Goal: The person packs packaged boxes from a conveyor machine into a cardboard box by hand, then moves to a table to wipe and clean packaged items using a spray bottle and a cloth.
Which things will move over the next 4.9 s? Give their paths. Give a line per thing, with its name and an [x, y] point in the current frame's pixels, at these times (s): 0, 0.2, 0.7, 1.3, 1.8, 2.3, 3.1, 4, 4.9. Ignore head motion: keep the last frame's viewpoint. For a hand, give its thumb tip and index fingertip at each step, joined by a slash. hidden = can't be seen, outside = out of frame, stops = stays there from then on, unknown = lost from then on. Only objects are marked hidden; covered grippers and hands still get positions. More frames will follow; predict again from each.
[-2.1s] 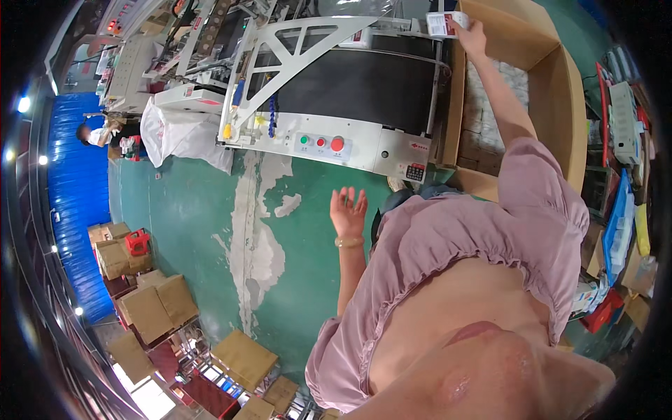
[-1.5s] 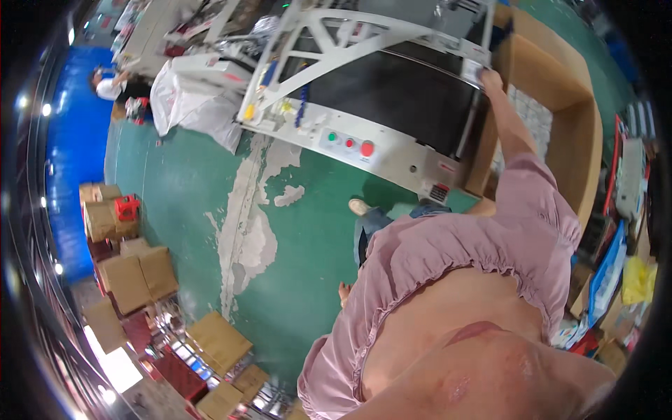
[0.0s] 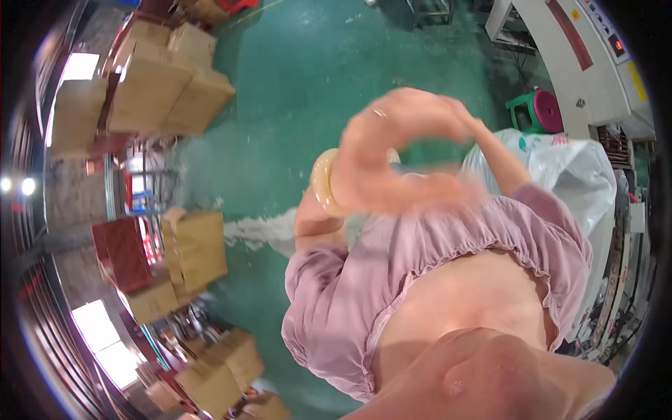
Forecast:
white plastic box with red label: hidden [361, 1] [361, 1] [361, 1] outside outside outside outside outside
left hand: [461, 182]/[465, 145] [377, 43]/[374, 25] [354, 11]/[351, 7] [354, 5]/[352, 5] outside outside outside outside outside
right hand: [431, 108]/[429, 100] [495, 171]/[496, 167] [405, 18]/[409, 19] [363, 11]/[374, 5] outside outside outside outside outside

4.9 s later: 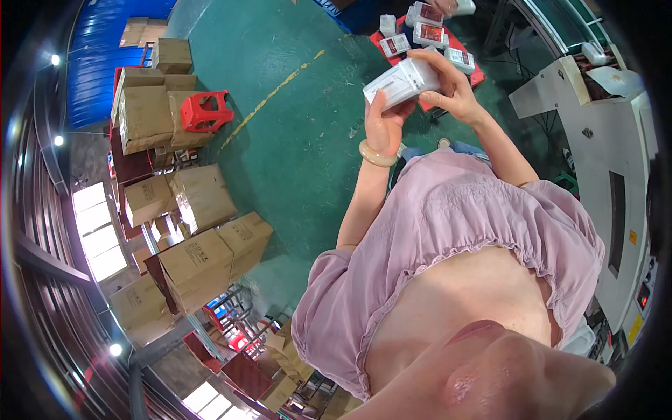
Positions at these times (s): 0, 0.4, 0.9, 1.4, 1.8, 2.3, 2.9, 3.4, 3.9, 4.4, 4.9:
white plastic box with red label: [401, 84] [412, 110] [402, 113] [390, 95] [402, 98] [412, 96] [411, 97] [409, 118] [429, 113] stops
dark green spray bottle: [426, 79] [426, 79] [428, 80] [427, 86] [438, 103] [439, 119] [439, 120] [429, 79] stops
left hand: [372, 90]/[388, 77] [407, 121]/[400, 109] [397, 117]/[403, 117] [386, 97]/[391, 100] [406, 103]/[395, 106] [414, 106]/[400, 98] [411, 108]/[399, 99] [410, 123]/[395, 121] [436, 121]/[421, 112] [428, 115]/[414, 111] [426, 116]/[414, 111]
right hand: [422, 98]/[414, 55] [434, 109]/[424, 85] [429, 91]/[431, 76] [443, 86]/[440, 79] [438, 94]/[440, 92] [426, 108]/[430, 97] [425, 107]/[430, 102] [422, 98]/[438, 71] [442, 106]/[445, 104] [438, 109]/[438, 106] [437, 108]/[437, 105]

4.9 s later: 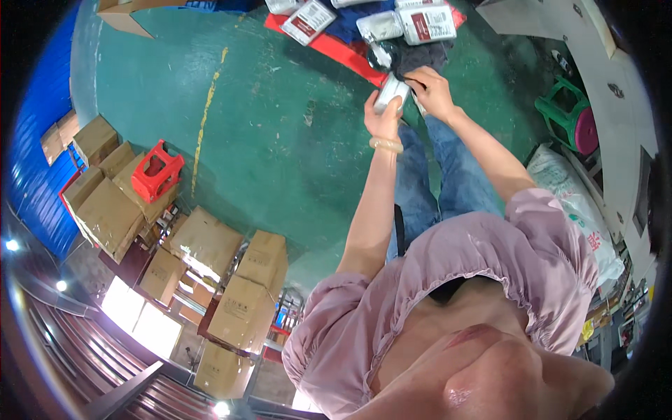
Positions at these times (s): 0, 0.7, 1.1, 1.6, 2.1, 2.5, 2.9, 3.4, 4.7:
white plastic box with red label: [392, 93] [387, 99] [392, 94] [377, 109] [381, 106] [378, 108] [369, 112] [374, 109] [399, 110]
dark green spray bottle: [382, 56] [382, 56] [382, 56] [382, 56] [382, 56] [383, 47] [433, 110] [433, 124] [369, 53]
dark gray cloth: [421, 58] [423, 57] [423, 53] [422, 60] [418, 60] [416, 55] [416, 55] [416, 55] [409, 69]
left hand: [398, 99]/[376, 92] [382, 113]/[379, 99] [393, 102]/[377, 94] [368, 126]/[369, 108] [364, 118]/[377, 100] [353, 115]/[369, 101] [348, 114]/[360, 105] [358, 110]/[362, 107] [407, 115]/[387, 104]
right hand: [409, 80]/[407, 75] [419, 68]/[416, 60] [416, 90]/[407, 82] [432, 69]/[429, 61] [422, 62]/[420, 45] [379, 62]/[383, 34] [413, 106]/[407, 92] [410, 115]/[408, 103] [404, 92]/[413, 90]

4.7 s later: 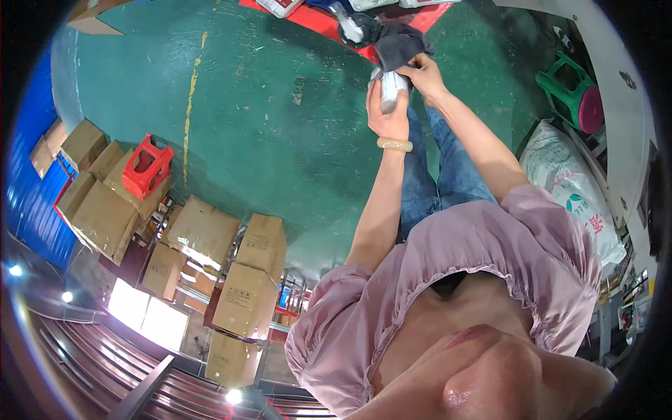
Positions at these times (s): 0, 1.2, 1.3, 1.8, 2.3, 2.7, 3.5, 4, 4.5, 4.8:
white plastic box with red label: [392, 89] [373, 93] [367, 93] [384, 89] [492, 36] [579, 14] hidden hidden hidden hidden
dark gray cloth: [400, 45] [404, 22] [400, 24] [408, 31] stops
left hand: [401, 94]/[378, 84] [339, 110]/[365, 84] [335, 112]/[359, 85] [359, 110]/[376, 77] [371, 93]/[344, 70] [391, 90]/[380, 77] [413, 84]/[403, 71] [413, 79]/[402, 65] [424, 98]/[419, 84] [416, 56]/[412, 47]
right hand: [395, 70]/[405, 67] [401, 44]/[397, 33] [409, 46]/[403, 32] [417, 67]/[406, 53] [482, 53]/[513, 24] unknown

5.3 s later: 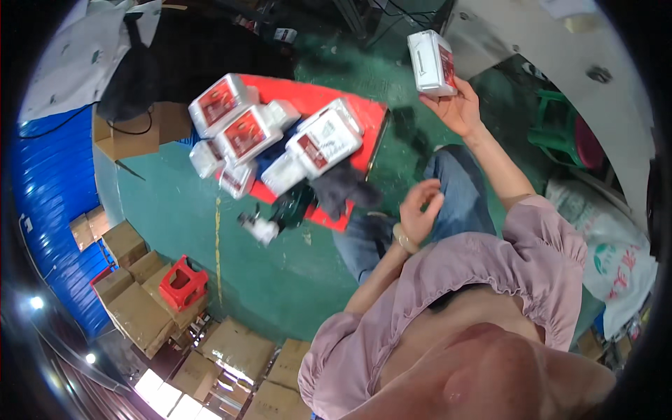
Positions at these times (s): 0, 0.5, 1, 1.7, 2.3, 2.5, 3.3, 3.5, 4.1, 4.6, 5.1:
dark gray cloth: [343, 190] [343, 190] [343, 177] [347, 224] [337, 269] [326, 264] [279, 302] [241, 360] [251, 364] [214, 392] [236, 405]
white plastic box with red label: [432, 64] [398, 262] [327, 258] [341, 255] [312, 285] [298, 296] [250, 375] [243, 384] [231, 408] [223, 382] [219, 406]
left hand: [439, 199]/[435, 184] [371, 251]/[385, 216] [323, 246]/[338, 233] [341, 241]/[359, 226] [315, 268]/[324, 250] [296, 289]/[311, 256] [316, 349]/[253, 326] [307, 344]/[247, 346] [293, 359]/[236, 392] [249, 377]/[220, 336] [267, 395]/[199, 370]
right hand: [456, 78]/[432, 70] [454, 208]/[394, 215] [359, 172]/[363, 150] [371, 250]/[366, 237] [361, 268]/[352, 253] [343, 267]/[337, 251] [308, 275]/[292, 255] [285, 359]/[244, 339] [260, 369]/[248, 324] [279, 388]/[246, 396] [278, 410]/[240, 390]

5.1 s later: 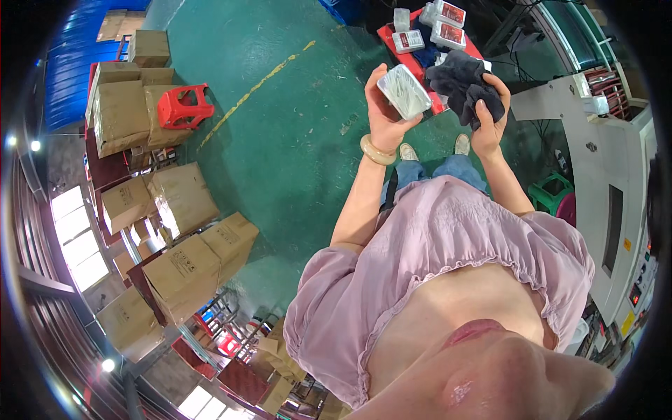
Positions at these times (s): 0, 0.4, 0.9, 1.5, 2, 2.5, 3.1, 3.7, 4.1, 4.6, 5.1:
dark gray cloth: [463, 86] [440, 66] [464, 89] [456, 85] [443, 71] [455, 124] [451, 96] stops
white plastic box with red label: [403, 91] [401, 86] [384, 86] [362, 83] [344, 75] [365, 85] [389, 84] [542, 76] [591, 92] stops
white plastic box with red label: [477, 68] [477, 68] [477, 68] [477, 68] [477, 68] [477, 68] [477, 68] [477, 68] [477, 68] [477, 68] [497, 89]
left hand: [426, 117]/[382, 71] [404, 105]/[399, 90] [398, 115]/[348, 73] [368, 119]/[354, 82] [323, 101]/[363, 73] [344, 98]/[371, 82] [367, 96]/[392, 85] [499, 106]/[510, 107] [499, 125]/[502, 125] [463, 110]/[460, 110] [477, 123]/[471, 117]
right hand: [480, 104]/[486, 79] [446, 73]/[444, 55] [475, 82]/[474, 68] [470, 81]/[471, 63] [459, 71]/[464, 51] [463, 111]/[471, 111] [444, 104]/[460, 93] [527, 94]/[552, 71] [583, 100]/[599, 88] [535, 89]/[540, 72] [494, 108]/[496, 101]

